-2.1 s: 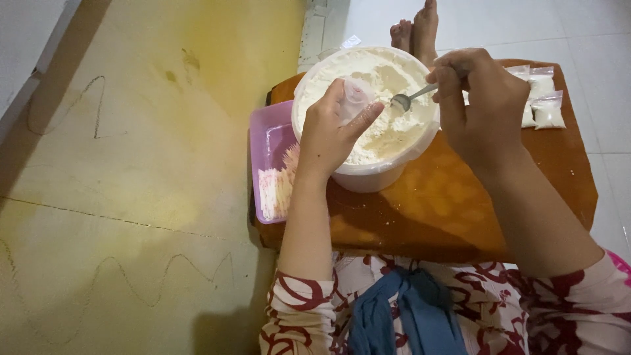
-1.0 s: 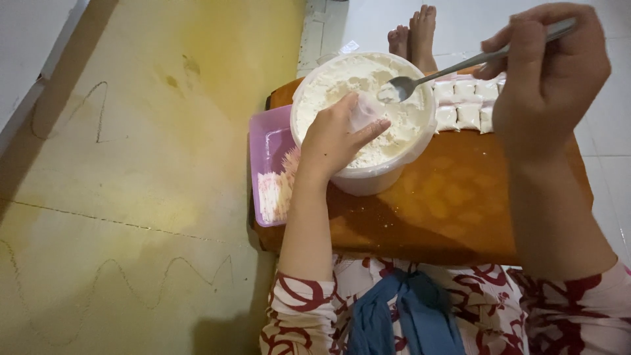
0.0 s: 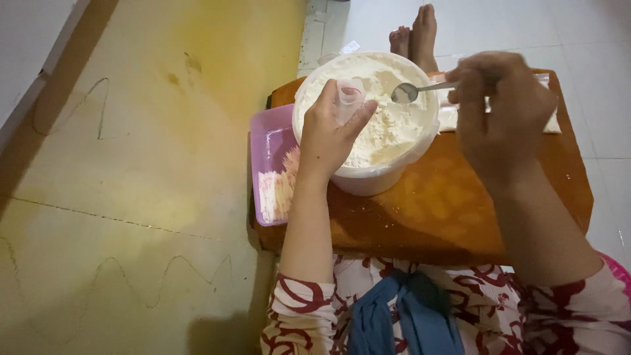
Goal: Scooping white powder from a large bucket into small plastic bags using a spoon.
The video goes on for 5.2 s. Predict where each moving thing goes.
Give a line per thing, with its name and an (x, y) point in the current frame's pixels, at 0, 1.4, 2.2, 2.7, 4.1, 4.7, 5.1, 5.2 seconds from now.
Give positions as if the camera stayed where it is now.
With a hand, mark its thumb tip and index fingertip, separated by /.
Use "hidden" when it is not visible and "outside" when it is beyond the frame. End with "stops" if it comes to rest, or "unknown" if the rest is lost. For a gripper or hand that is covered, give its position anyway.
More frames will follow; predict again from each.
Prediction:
long metal spoon: (439, 86) (446, 83) (406, 102) (454, 71) (420, 90) (460, 61) (443, 78) (411, 97)
small clear plastic bag: (350, 100) (357, 100) (363, 114) (351, 101) (349, 97) (363, 110) (367, 115) (364, 116)
left hand: (374, 103)/(355, 104) (380, 104)/(356, 110) (390, 120)/(366, 122) (372, 100)/(360, 98) (377, 99)/(351, 111) (387, 123)/(351, 95) (391, 128)/(363, 125) (392, 127)/(363, 126)
right hand: (466, 62)/(471, 67) (491, 40)/(489, 44) (437, 90)/(444, 86) (507, 40)/(514, 44) (448, 53)/(450, 55) (526, 11)/(525, 14) (500, 32)/(500, 35) (454, 66)/(462, 70)

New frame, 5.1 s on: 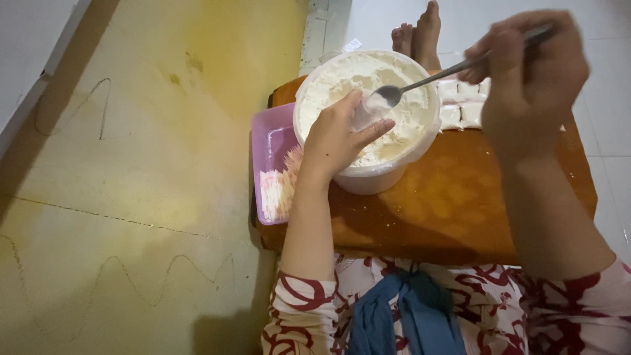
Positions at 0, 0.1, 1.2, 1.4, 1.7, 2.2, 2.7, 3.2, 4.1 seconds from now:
long metal spoon: (446, 73) (414, 93) (426, 83) (423, 88) (429, 87) (463, 61) (416, 92) (441, 80) (444, 79)
small clear plastic bag: (369, 111) (366, 112) (358, 98) (359, 98) (361, 98) (367, 105) (366, 108) (349, 94) (354, 96)
left hand: (393, 125)/(365, 121) (394, 123)/(365, 122) (384, 101)/(358, 109) (385, 102)/(359, 109) (386, 103)/(359, 108) (389, 114)/(364, 116) (391, 115)/(371, 114) (372, 96)/(354, 94) (380, 97)/(355, 106)
right hand: (505, 25)/(505, 28) (457, 61)/(466, 64) (452, 60)/(457, 62) (445, 63)/(455, 63) (459, 51)/(460, 55) (529, 15)/(527, 24) (457, 78)/(471, 80) (471, 50)/(482, 55) (482, 40)/(486, 42)

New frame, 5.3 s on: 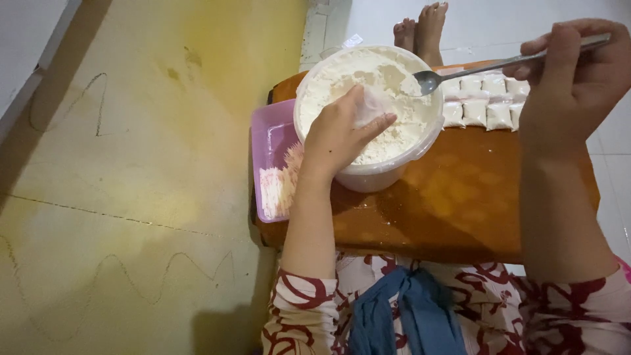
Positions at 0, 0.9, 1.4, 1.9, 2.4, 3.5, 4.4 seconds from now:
long metal spoon: (495, 66) (428, 88) (435, 79) (432, 87) (460, 73) (443, 72) (410, 83)
small clear plastic bag: (372, 106) (369, 100) (352, 88) (355, 91) (365, 96) (361, 100) (352, 92)
left hand: (394, 118)/(366, 115) (394, 107)/(366, 114) (376, 91)/(353, 99) (381, 93)/(354, 102) (388, 106)/(350, 84) (382, 105)/(357, 113) (375, 93)/(353, 103)
right hand: (568, 29)/(573, 31) (485, 75)/(492, 82) (465, 58)/(472, 58) (455, 57)/(461, 62) (514, 29)/(515, 34) (503, 50)/(514, 55) (425, 54)/(432, 56)

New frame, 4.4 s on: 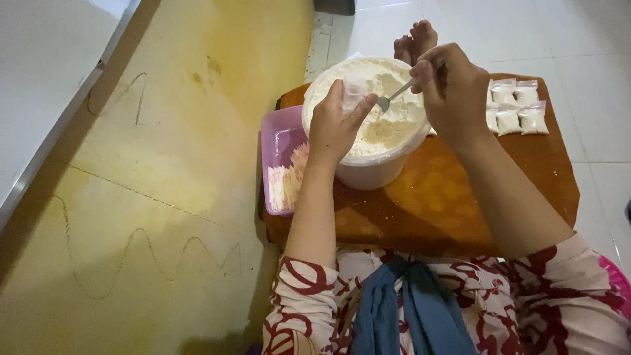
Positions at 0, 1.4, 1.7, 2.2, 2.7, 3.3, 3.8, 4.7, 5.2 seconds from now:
long metal spoon: (405, 87) (394, 90) (400, 84) (444, 68) (413, 89) (409, 89) (439, 76) (446, 68) (400, 96)
small clear plastic bag: (354, 95) (364, 105) (366, 100) (362, 95) (348, 90) (352, 90) (362, 93) (367, 105) (364, 108)
left hand: (374, 94)/(355, 105) (382, 112)/(363, 116) (383, 107)/(360, 112) (371, 103)/(353, 97) (364, 89)/(346, 94) (376, 87)/(350, 83) (379, 99)/(354, 107) (385, 117)/(363, 101) (388, 112)/(368, 113)
right hand: (418, 62)/(424, 64) (411, 69)/(414, 73) (422, 68)/(430, 66) (487, 38)/(490, 39) (428, 75)/(432, 79) (420, 75)/(426, 78) (474, 52)/(479, 56) (496, 33)/(496, 39) (428, 82)/(434, 84)

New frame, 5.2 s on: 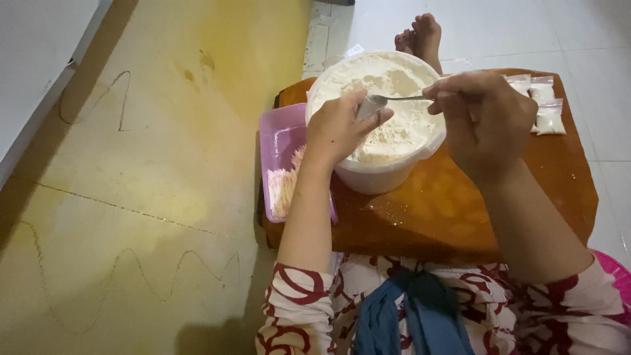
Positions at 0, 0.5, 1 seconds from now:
long metal spoon: (410, 98) (455, 78) (432, 95)
small clear plastic bag: (369, 108) (354, 91) (358, 88)
left hand: (395, 113)/(373, 113) (367, 87)/(349, 77) (382, 95)/(358, 93)
right hand: (442, 83)/(449, 86) (489, 48)/(496, 52) (456, 65)/(461, 66)

